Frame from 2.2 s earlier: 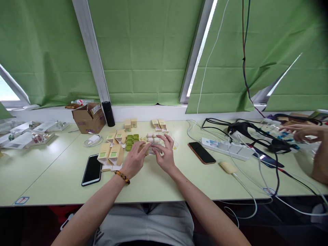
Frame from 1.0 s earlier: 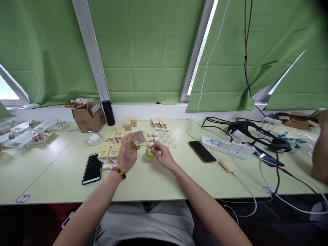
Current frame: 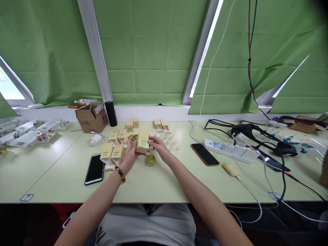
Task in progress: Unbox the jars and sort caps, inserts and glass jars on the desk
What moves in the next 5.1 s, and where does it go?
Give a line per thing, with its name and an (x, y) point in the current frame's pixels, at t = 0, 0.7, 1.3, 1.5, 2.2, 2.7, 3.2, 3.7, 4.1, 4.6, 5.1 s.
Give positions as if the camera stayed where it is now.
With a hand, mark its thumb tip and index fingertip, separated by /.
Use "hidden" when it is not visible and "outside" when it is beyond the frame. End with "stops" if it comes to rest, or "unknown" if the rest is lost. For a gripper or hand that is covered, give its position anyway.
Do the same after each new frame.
beige cardboard box with green label: (143, 141) (144, 142) (144, 141) (144, 140) (146, 140) (148, 141) (149, 143) (149, 140) (147, 151) (142, 135) (146, 138)
left hand: (137, 140)/(137, 136) (144, 148)/(140, 136) (143, 147)/(140, 136) (143, 149)/(140, 137) (145, 148)/(142, 138) (147, 149)/(142, 138) (144, 146)/(144, 141) (143, 146)/(142, 145) (137, 146)/(136, 149) (140, 144)/(137, 145) (142, 142)/(140, 145)
right hand: (147, 140)/(145, 139) (149, 140)/(149, 138) (148, 142)/(147, 138) (147, 144)/(146, 141) (150, 140)/(152, 140) (151, 140)/(147, 140) (153, 139)/(151, 138) (150, 143)/(150, 141) (149, 147)/(152, 136) (149, 143)/(149, 145) (150, 141)/(150, 144)

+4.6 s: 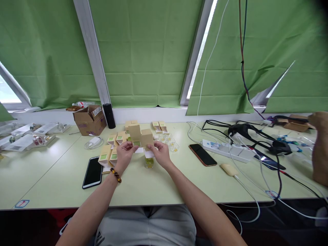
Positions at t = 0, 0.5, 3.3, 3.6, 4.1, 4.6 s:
beige cardboard box with green label: (140, 137) (145, 140) hidden (149, 125) stops
right hand: (148, 145)/(148, 147) (149, 142)/(149, 146) (160, 148)/(159, 147) (160, 149)/(158, 147) (159, 160)/(155, 151) (147, 162)/(146, 154)

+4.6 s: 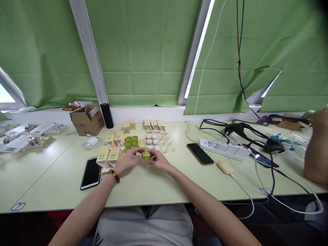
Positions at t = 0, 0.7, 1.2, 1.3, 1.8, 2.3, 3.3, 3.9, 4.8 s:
green square cap: (146, 155) (142, 147) (142, 146) (141, 148) (142, 146) (140, 150) (129, 144) (132, 146) (132, 146)
clear glass jar: (146, 160) (142, 152) (147, 150) (146, 152) (147, 147) (142, 156) (147, 148) (180, 150) (173, 152)
white jar insert: hidden hidden (145, 148) (144, 151) hidden hidden (133, 144) (135, 146) (136, 147)
left hand: (141, 156)/(145, 150) (140, 151)/(138, 143) (142, 153)/(140, 144) (142, 154)/(139, 145) (141, 154)/(138, 145) (137, 146)/(137, 147) (129, 142)/(127, 144) stops
right hand: (145, 162)/(144, 154) (146, 151)/(144, 145) (143, 154)/(149, 142) (144, 155)/(148, 143) (145, 153)/(151, 142) (146, 149)/(141, 153) (147, 151)/(148, 143) (178, 153)/(177, 153) (177, 156)/(174, 155)

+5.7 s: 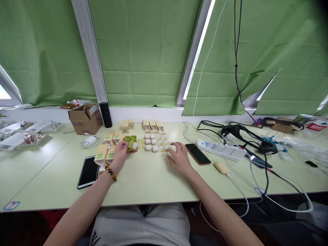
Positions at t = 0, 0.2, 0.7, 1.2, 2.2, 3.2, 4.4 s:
green square cap: (131, 145) (132, 145) (130, 144) (134, 146) (144, 148) stops
white jar insert: (135, 146) (135, 146) (134, 144) (138, 146) (140, 148) (141, 150) (138, 148)
left hand: (130, 141)/(129, 144) (130, 141)/(129, 144) (133, 143)/(130, 144) (133, 143)/(131, 144) (141, 152)/(140, 146) (140, 154)/(143, 144) (138, 150)/(139, 145)
right hand: (169, 155)/(167, 152) (171, 155)/(170, 158) (139, 152)/(140, 145) (134, 151)/(138, 144) (144, 151)/(143, 143) (143, 149)/(141, 144) (141, 153)/(140, 144)

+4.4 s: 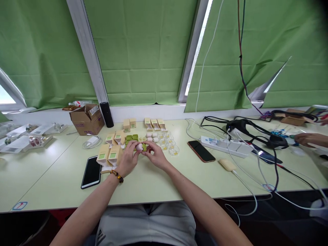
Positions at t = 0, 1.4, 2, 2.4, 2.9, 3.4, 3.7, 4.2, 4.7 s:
green square cap: (145, 147) (138, 156) (134, 170) (137, 168) (153, 140) (154, 139) (149, 139) (145, 142) (149, 140)
white jar insert: (139, 147) (124, 139) (143, 143) (151, 148) (151, 149) (151, 150) (151, 151) hidden hidden
left hand: (140, 149)/(141, 144) (120, 139)/(126, 138) (145, 147)/(143, 141) (151, 150)/(151, 148) (153, 153)/(153, 152) (150, 151)/(150, 148) (139, 142)/(139, 143) (140, 145)/(140, 139) (136, 143)/(138, 139)
right hand: (142, 152)/(142, 143) (139, 159)/(137, 151) (135, 175)/(132, 166) (138, 173)/(136, 164) (154, 144)/(155, 138) (155, 143)/(157, 137) (148, 144)/(152, 136) (144, 147)/(146, 137) (148, 147)/(150, 138)

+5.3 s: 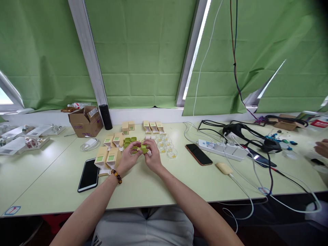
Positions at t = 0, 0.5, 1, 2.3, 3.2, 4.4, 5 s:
green square cap: (143, 148) (142, 145) (141, 146) (140, 147) (140, 150) (133, 147) (134, 145)
left hand: (142, 150)/(140, 144) (140, 149)/(139, 143) (139, 148)/(138, 146) (142, 153)/(140, 143) (142, 153)/(143, 145) (133, 150)/(133, 142) (135, 147)/(133, 140)
right hand: (145, 153)/(143, 145) (141, 151)/(143, 142) (141, 151)/(143, 142) (146, 147)/(145, 143) (145, 149)/(142, 150) (145, 152)/(143, 153) (146, 150)/(143, 149)

